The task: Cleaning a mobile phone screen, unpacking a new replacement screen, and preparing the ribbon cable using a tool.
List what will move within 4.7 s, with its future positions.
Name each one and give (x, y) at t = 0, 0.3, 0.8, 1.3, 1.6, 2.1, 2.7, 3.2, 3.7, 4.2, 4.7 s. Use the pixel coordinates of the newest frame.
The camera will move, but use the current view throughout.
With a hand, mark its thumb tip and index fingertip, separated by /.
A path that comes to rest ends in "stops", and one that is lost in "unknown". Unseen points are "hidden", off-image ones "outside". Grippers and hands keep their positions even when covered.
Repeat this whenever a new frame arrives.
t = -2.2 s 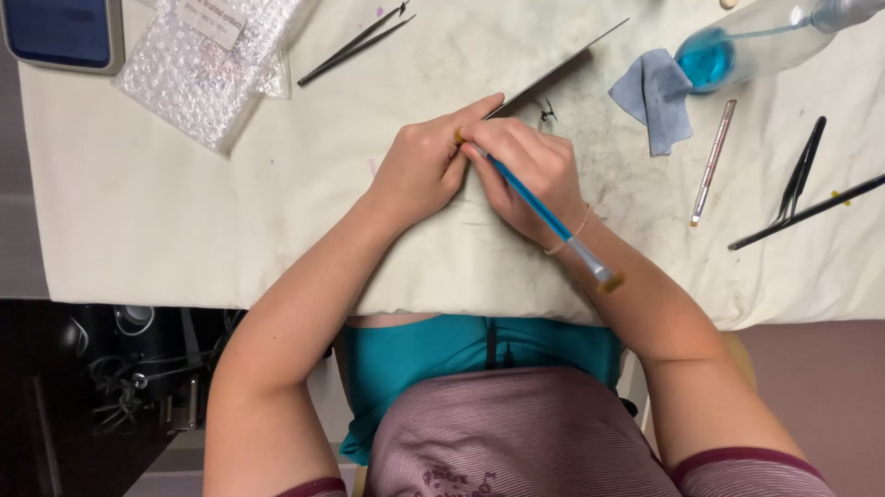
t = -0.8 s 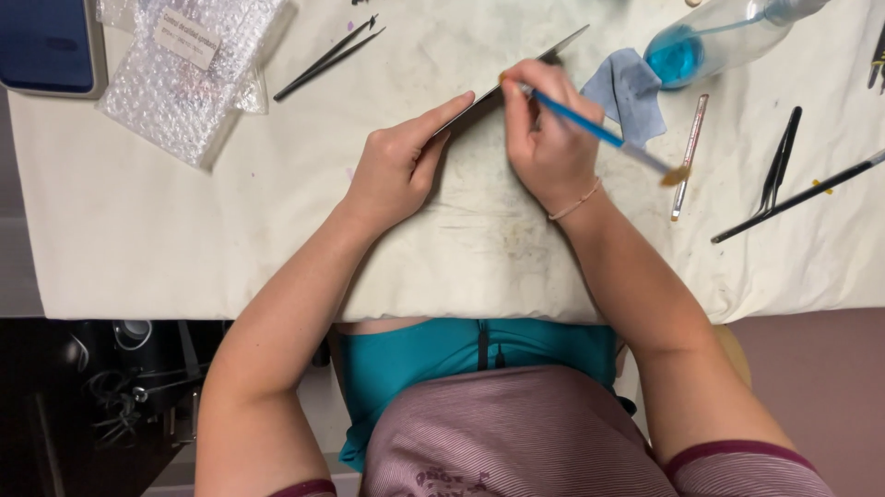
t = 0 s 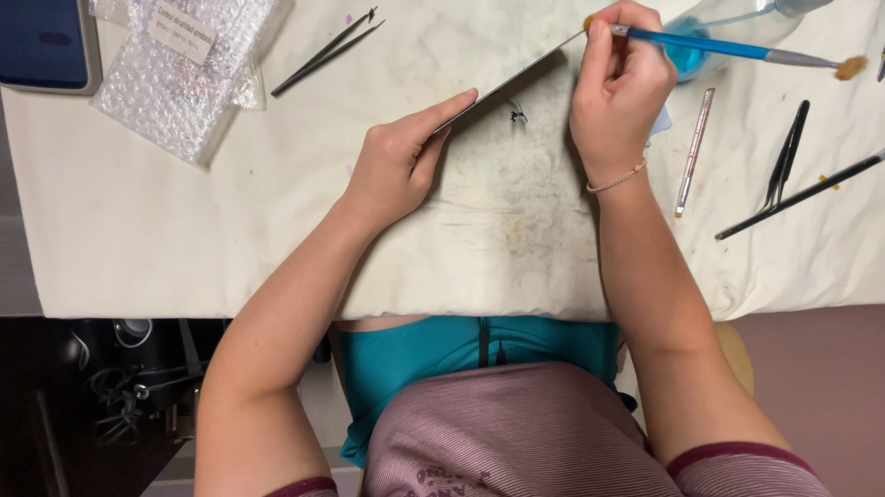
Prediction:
blue double-ended brush: (722, 47) (748, 22) (719, 47) (622, 107) (571, 145) (505, 203) (512, 188) (535, 157) (593, 97) (694, 31) (716, 14)
right hand: (603, 24)/(590, 37) (618, 11)/(606, 29) (600, 26)/(582, 38) (519, 71)/(511, 75) (479, 105)/(475, 98) (440, 129)/(431, 129) (445, 127)/(438, 114) (465, 116)/(458, 104) (518, 63)/(512, 57) (605, 16)/(601, 8) (601, 12)/(595, 6)

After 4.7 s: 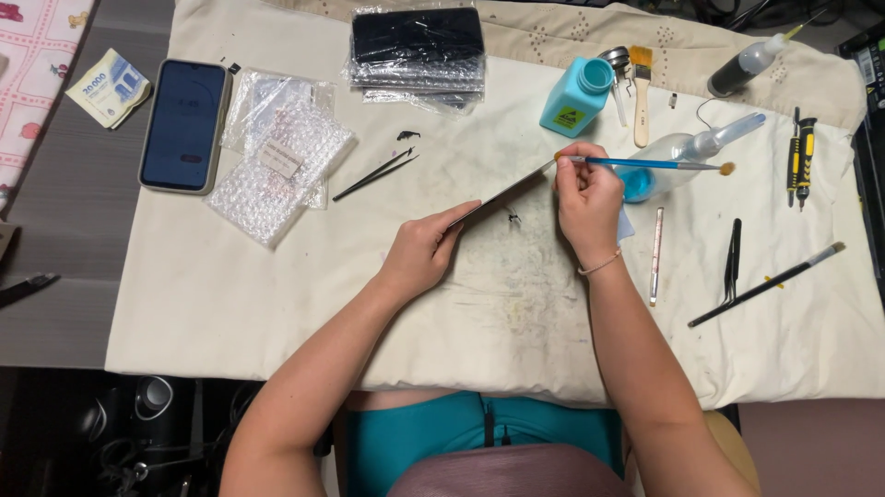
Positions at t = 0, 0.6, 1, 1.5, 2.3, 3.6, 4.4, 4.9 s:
blue double-ended brush: (644, 164) (607, 183) (581, 202) (542, 226) (504, 259) (583, 200) (595, 190) (533, 227)
right hand: (568, 160)/(564, 156) (546, 169)/(541, 165) (522, 183)/(517, 180) (488, 207)/(484, 201) (461, 226)/(458, 217) (531, 176)/(523, 172) (533, 172)/(530, 167) (478, 208)/(473, 202)

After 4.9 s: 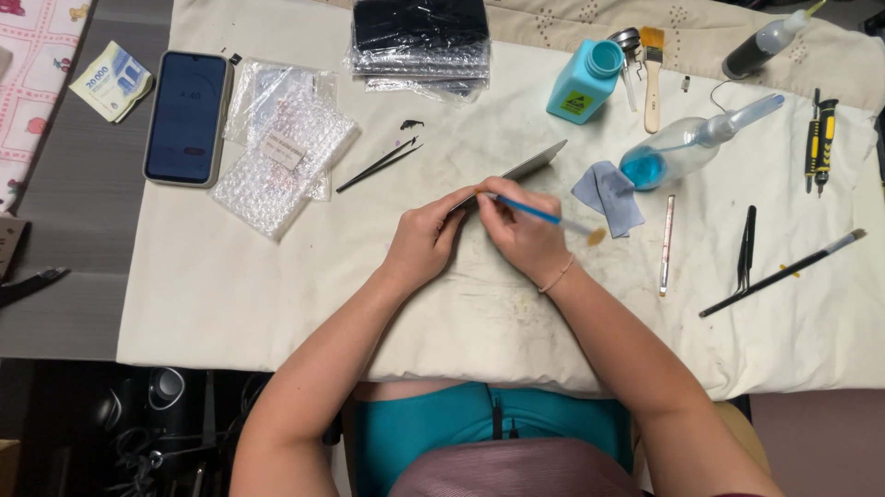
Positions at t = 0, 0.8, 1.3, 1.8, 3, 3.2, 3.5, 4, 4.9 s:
phone screen with ribbon cable: (512, 175) (515, 181) (420, 176) (443, 174) (453, 177) (453, 175) (445, 195) stops
blue double-ended brush: (539, 214) (530, 259) (587, 121) (595, 131) (550, 219) (541, 237) (573, 198) (597, 152) (589, 175)
left hand: (458, 210)/(481, 187) (455, 219)/(471, 200) (424, 161)/(416, 152) (452, 176)/(459, 138) (446, 201)/(464, 154) (450, 202)/(464, 153) (456, 192)/(468, 161) stops
right hand: (483, 196)/(478, 190) (467, 219)/(461, 210) (476, 139)/(471, 136) (471, 140)/(470, 141) (435, 202)/(430, 199) (434, 204)/(429, 201) (455, 182)/(449, 179) (474, 162)/(470, 161) (463, 178)/(457, 175)

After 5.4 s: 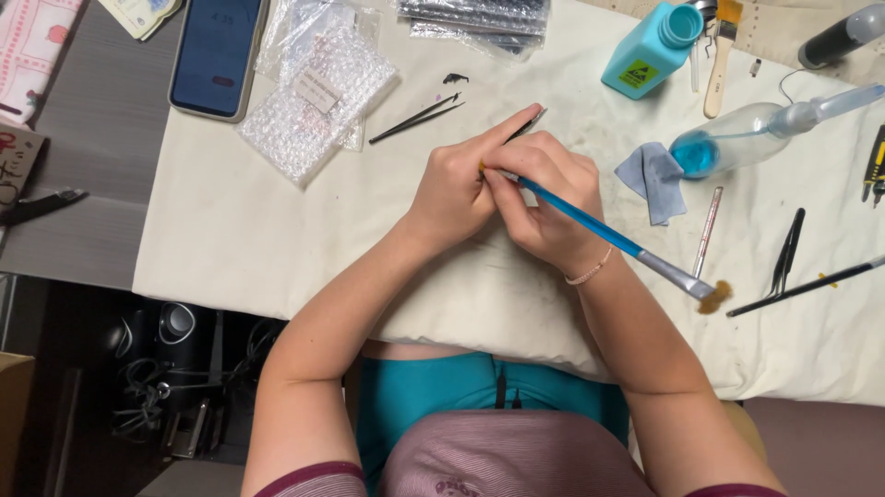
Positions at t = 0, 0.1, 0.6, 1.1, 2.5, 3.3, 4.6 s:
phone screen with ribbon cable: (514, 137) (513, 136) (502, 150) (512, 142) (511, 141) (515, 147) (511, 136)
blue double-ended brush: (600, 229) (591, 239) (641, 184) (670, 161) (591, 243) (695, 154) (618, 214)
left hand: (516, 159)/(527, 115) (511, 156)/(529, 112) (510, 151)/(531, 117) (511, 149)/(531, 118) (525, 171)/(525, 115) (516, 151)/(536, 121) (495, 151)/(523, 112)
right hand: (491, 163)/(484, 156) (487, 167)/(478, 162) (521, 138)/(513, 135) (550, 113)/(544, 112) (488, 164)/(480, 163) (557, 116)/(551, 115) (489, 155)/(485, 150)

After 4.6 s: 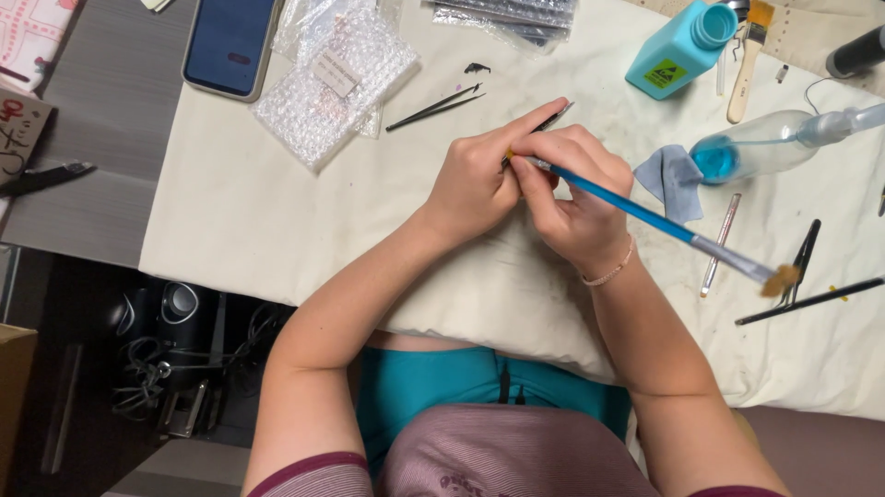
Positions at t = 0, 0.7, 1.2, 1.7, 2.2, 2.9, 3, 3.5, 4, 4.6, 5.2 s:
phone screen with ribbon cable: (538, 130) (530, 148) (538, 115) (511, 132) (513, 137) (502, 142) (506, 138) (515, 134) (514, 134) (502, 135) (512, 132)
blue double-ended brush: (647, 217) (701, 178) (727, 77) (689, 60) (670, 72) (593, 139) (602, 140) (547, 176) (506, 224) (580, 151) (648, 114)
left hand: (519, 145)/(552, 106) (538, 171)/(540, 73) (470, 154)/(482, 153) (460, 172)/(473, 135) (466, 173)/(486, 147) (463, 171)/(485, 144) (463, 171)/(485, 144) (467, 167)/(487, 147) (459, 169)/(483, 147) (468, 165)/(490, 137) (468, 170)/(491, 141)
right hand: (517, 148)/(513, 144) (554, 125)/(550, 126) (621, 62)/(617, 71) (586, 79)/(585, 89) (578, 85)/(575, 100) (516, 130)/(512, 137) (526, 126)/(523, 132) (483, 155)/(478, 154) (457, 176)/(451, 172) (511, 132)/(505, 132) (570, 97)/(563, 100)

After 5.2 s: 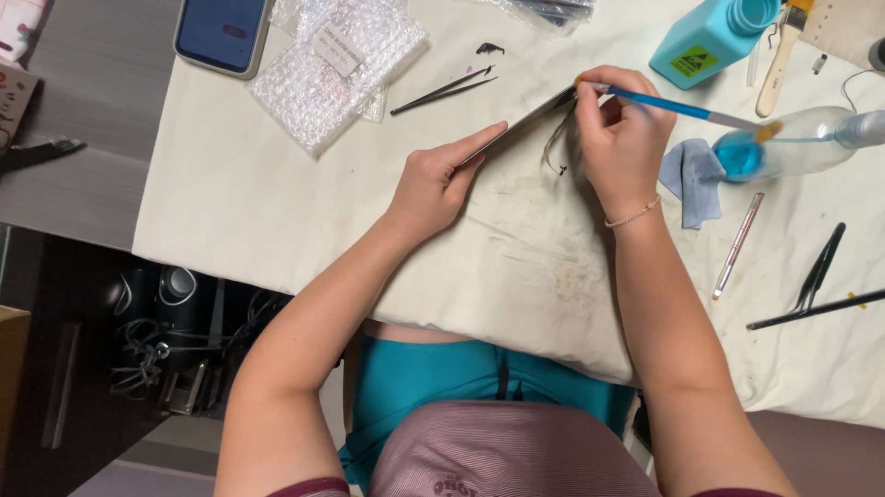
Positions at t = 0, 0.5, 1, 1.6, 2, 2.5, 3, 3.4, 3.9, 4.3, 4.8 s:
blue double-ended brush: (673, 106) (739, 63) (667, 103) (579, 160) (512, 226) (547, 190) (618, 122) (675, 83) (733, 60) (737, 60) (674, 90)
right hand: (590, 84)/(581, 88) (612, 69)/(608, 71) (578, 87)/(574, 89) (502, 139)/(496, 138) (462, 176)/(456, 173) (491, 153)/(483, 152) (533, 118)/(527, 121) (569, 100)/(564, 109) (614, 74)/(608, 85) (611, 70)/(618, 73) (567, 93)/(562, 100)

